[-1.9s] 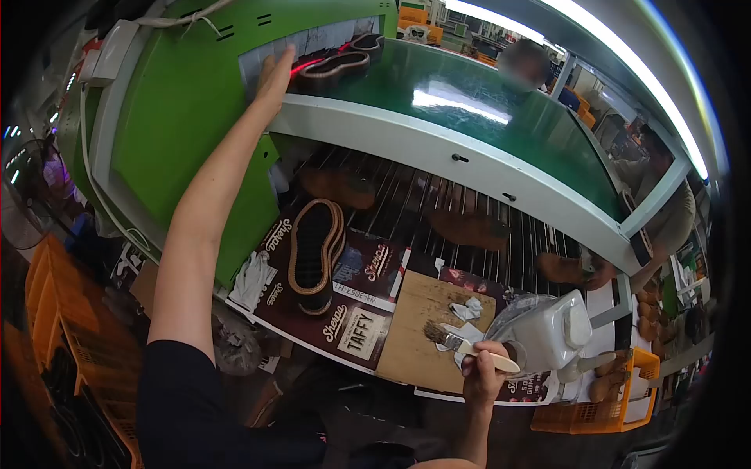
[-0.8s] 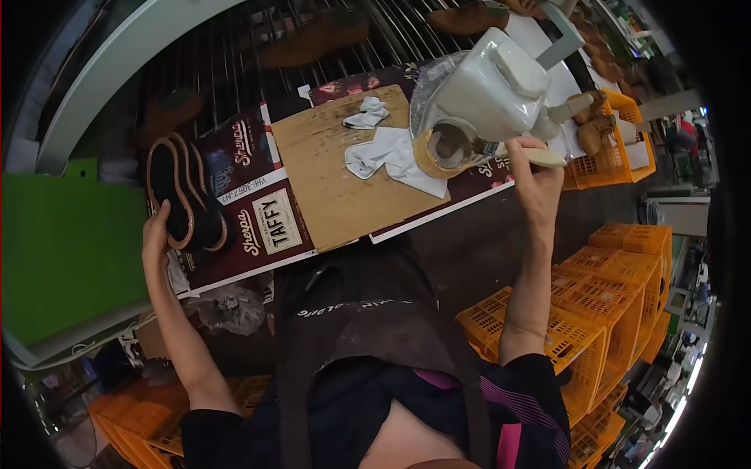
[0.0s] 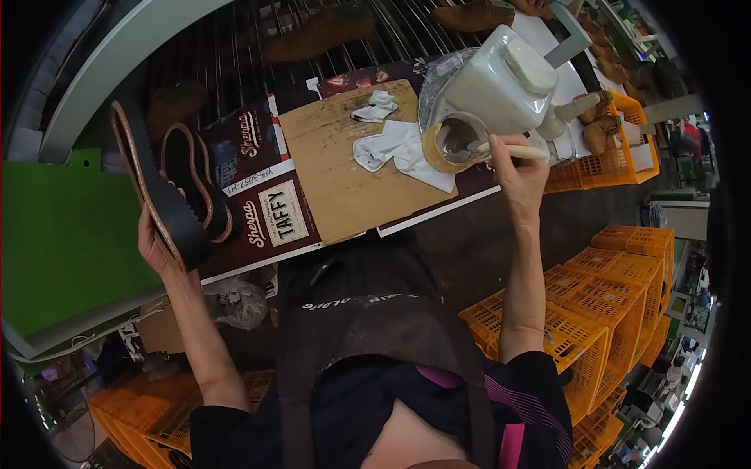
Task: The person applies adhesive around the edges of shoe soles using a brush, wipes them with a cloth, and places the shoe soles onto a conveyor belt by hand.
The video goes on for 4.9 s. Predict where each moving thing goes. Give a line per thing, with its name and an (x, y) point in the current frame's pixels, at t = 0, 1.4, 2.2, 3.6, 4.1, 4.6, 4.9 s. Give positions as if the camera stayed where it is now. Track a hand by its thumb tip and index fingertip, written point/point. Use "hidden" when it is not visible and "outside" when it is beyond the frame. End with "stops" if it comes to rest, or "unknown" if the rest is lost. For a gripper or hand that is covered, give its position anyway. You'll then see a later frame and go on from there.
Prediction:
paintbrush with cream handle: (499, 150) (521, 170) (400, 138) (331, 235) (317, 259) (300, 260) (310, 249)
black shoe sole with tan rim: (155, 188) (297, 169) (342, 186) (285, 177) (288, 206) (316, 237) (309, 255)
left hand: (141, 208)/(151, 179) (262, 177)/(319, 168) (301, 188)/(349, 181) (263, 160)/(296, 151) (272, 164)/(307, 165) (296, 168)/(343, 184) (298, 190)/(345, 225)
right hand: (491, 141)/(491, 143) (534, 187)/(528, 173) (399, 148)/(403, 129) (331, 244)/(325, 228) (326, 267)/(313, 251) (313, 263)/(298, 251) (325, 254)/(312, 244)

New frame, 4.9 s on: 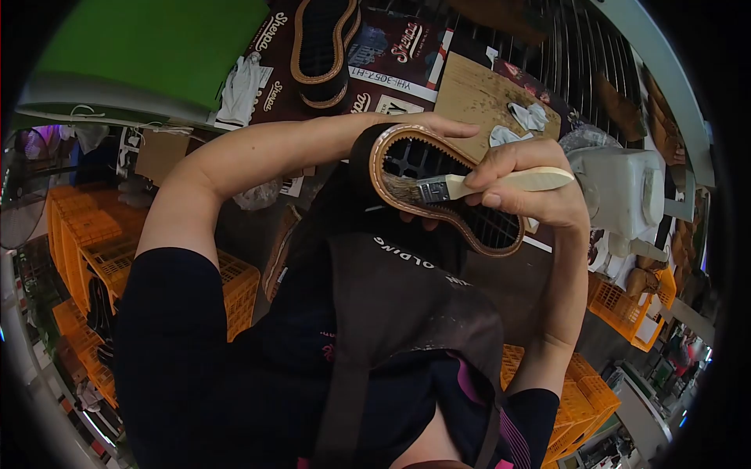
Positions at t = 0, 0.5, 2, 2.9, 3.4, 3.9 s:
paintbrush with cream handle: (472, 185) (521, 217) (586, 240) (616, 251) (568, 190) (518, 177)
black shoe sole with tan rim: (446, 188) (434, 177) (440, 102) (487, 110) (485, 133) (494, 137)
left hand: (472, 126)/(483, 188) (457, 113)/(478, 154) (459, 153)/(468, 132) (519, 171)/(536, 140) (526, 186)/(556, 140) (519, 160)/(527, 104)
right hand: (487, 201)/(474, 183) (525, 230)/(517, 218) (590, 238)/(586, 238) (621, 266)/(623, 254) (557, 186)/(570, 187) (504, 171)/(519, 166)

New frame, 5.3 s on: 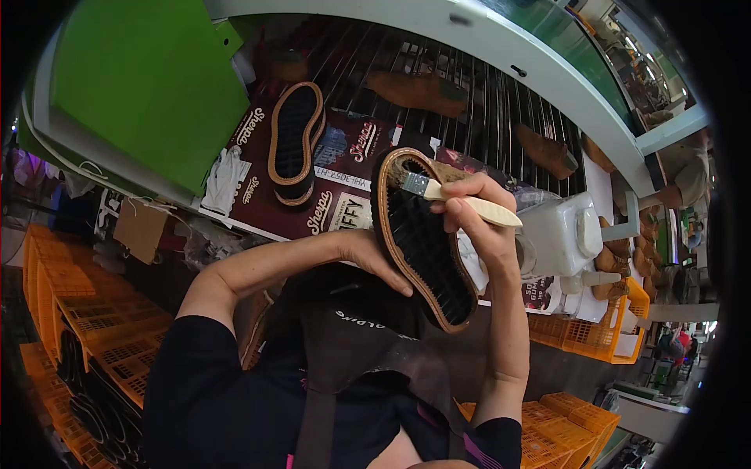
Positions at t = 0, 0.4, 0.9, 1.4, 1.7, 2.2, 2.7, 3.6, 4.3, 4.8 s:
paintbrush with cream handle: (452, 197) (454, 189) (459, 216) (483, 219) (429, 267) (441, 268) (461, 241) (505, 234) (502, 239) (516, 243)
black shoe sole with tan rim: (422, 240) (421, 238) (419, 237) (414, 214) (414, 210) (406, 211) (391, 227) (396, 247) (414, 179) (352, 175)
left hand: (407, 297)/(416, 284) (396, 281)/(402, 274) (386, 260)/(414, 247) (391, 174)/(427, 197) (393, 172)/(426, 192) (386, 178)/(414, 205) (376, 178)/(410, 212) (390, 198)/(418, 216) (407, 231)/(412, 202) (400, 243)/(402, 223)
right hand: (450, 202)/(446, 193) (454, 193)/(448, 187) (463, 220)/(456, 217) (476, 229)/(480, 214) (440, 260)/(427, 251) (443, 260)/(444, 249) (468, 247)/(459, 236) (516, 228)/(511, 224) (516, 236)/(508, 228) (529, 242)/(525, 232)

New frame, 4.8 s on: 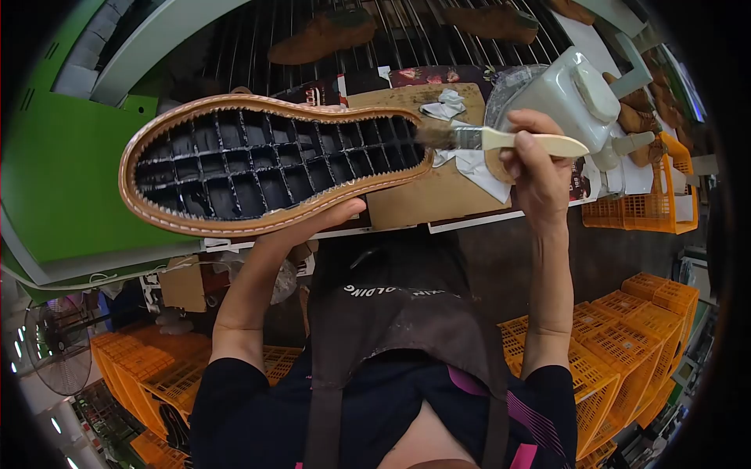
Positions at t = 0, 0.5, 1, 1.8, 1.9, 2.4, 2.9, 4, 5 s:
paintbrush with cream handle: (499, 140) (490, 164) (453, 219) (498, 142) (496, 140) (477, 127) (456, 121) (387, 75) (460, 112)
black shoe sole with tan rim: (270, 164) (317, 228) (346, 206) (293, 155) (292, 157) (301, 169) (295, 180) (325, 202) (324, 215)
larger white cloth: (473, 168) (473, 168) (473, 168) (473, 168) (473, 168) (473, 168) (473, 168) (473, 168) (441, 133)
left hand: (354, 203)/(355, 178) (365, 185)/(328, 123) (356, 154)/(328, 125) (229, 156)/(323, 139) (225, 163)/(319, 142) (228, 192)/(300, 159) (240, 192)/(293, 168) (271, 196)/(321, 177) (278, 197)/(317, 186)
right hand: (515, 131)/(505, 120) (495, 158)/(493, 159) (451, 223)/(455, 218) (533, 150)/(516, 136) (528, 147)/(512, 133) (506, 139)/(492, 122) (484, 134)/(470, 114) (337, 116)/(375, 72) (441, 132)/(445, 119)

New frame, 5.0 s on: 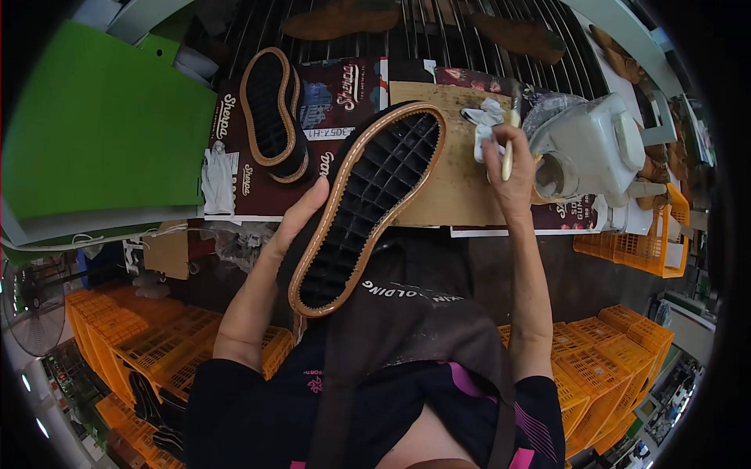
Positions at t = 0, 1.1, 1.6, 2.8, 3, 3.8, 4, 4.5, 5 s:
paintbrush with cream handle: (512, 129) (483, 101) (514, 103) (431, 238) (559, 184) (518, 176) (506, 178) (535, 196) (572, 186)
black shoe sole with tan rim: (366, 205) (382, 216) (383, 210) (357, 168) (348, 168) hidden hidden hidden hidden
larger white cloth: (485, 143) (444, 124) (483, 135) (495, 166) stops
left hand: (318, 176)/(362, 172) (352, 177)/(393, 179) (335, 175)/(379, 172) (318, 129)/(368, 124) (300, 153)/(365, 157) (195, 33)/(200, 34) (272, 126)/(242, 116) (252, 120)/(254, 124) (280, 145)/(271, 119)
right hand: (488, 143)/(496, 132) (457, 130)/(464, 110) (482, 118)/(490, 102) (445, 244)/(442, 235) (587, 197)/(571, 192) (536, 201)/(528, 189) (518, 200)/(511, 186) (542, 213)/(542, 202) (569, 175)/(569, 182)

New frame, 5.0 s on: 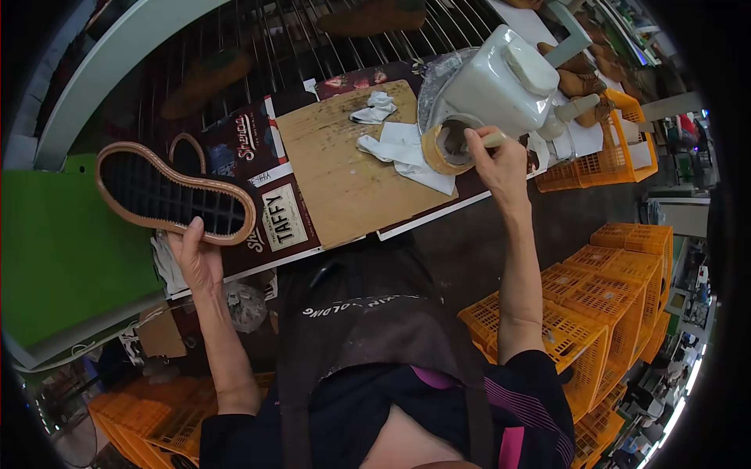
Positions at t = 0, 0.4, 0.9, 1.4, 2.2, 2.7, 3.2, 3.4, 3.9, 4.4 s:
paintbrush with cream handle: (479, 142) (494, 168) (483, 179) (525, 178) (417, 170) (381, 196) (356, 239) (347, 254) (338, 283) (314, 285)
black shoe sole with tan rim: (174, 197) (243, 180) (327, 185) (357, 182) (370, 196) (353, 195) (333, 183) (326, 181) (334, 200) (345, 239)
left hand: (191, 223)/(178, 202) (213, 218)/(257, 174) (280, 185)/(342, 174) (303, 190)/(360, 184) (313, 199)/(360, 186) (299, 188)/(338, 179) (286, 174)/(324, 167) (280, 172)/(322, 166) (279, 178)/(327, 180) (307, 193)/(353, 222)
right hand: (471, 133)/(476, 139) (485, 160)/(487, 160) (482, 190)/(479, 180) (537, 198)/(534, 180) (420, 180)/(421, 163) (383, 206)/(381, 190) (359, 247)/(353, 232) (350, 263)/(344, 249) (343, 291)/(336, 277) (326, 288)/(316, 277)

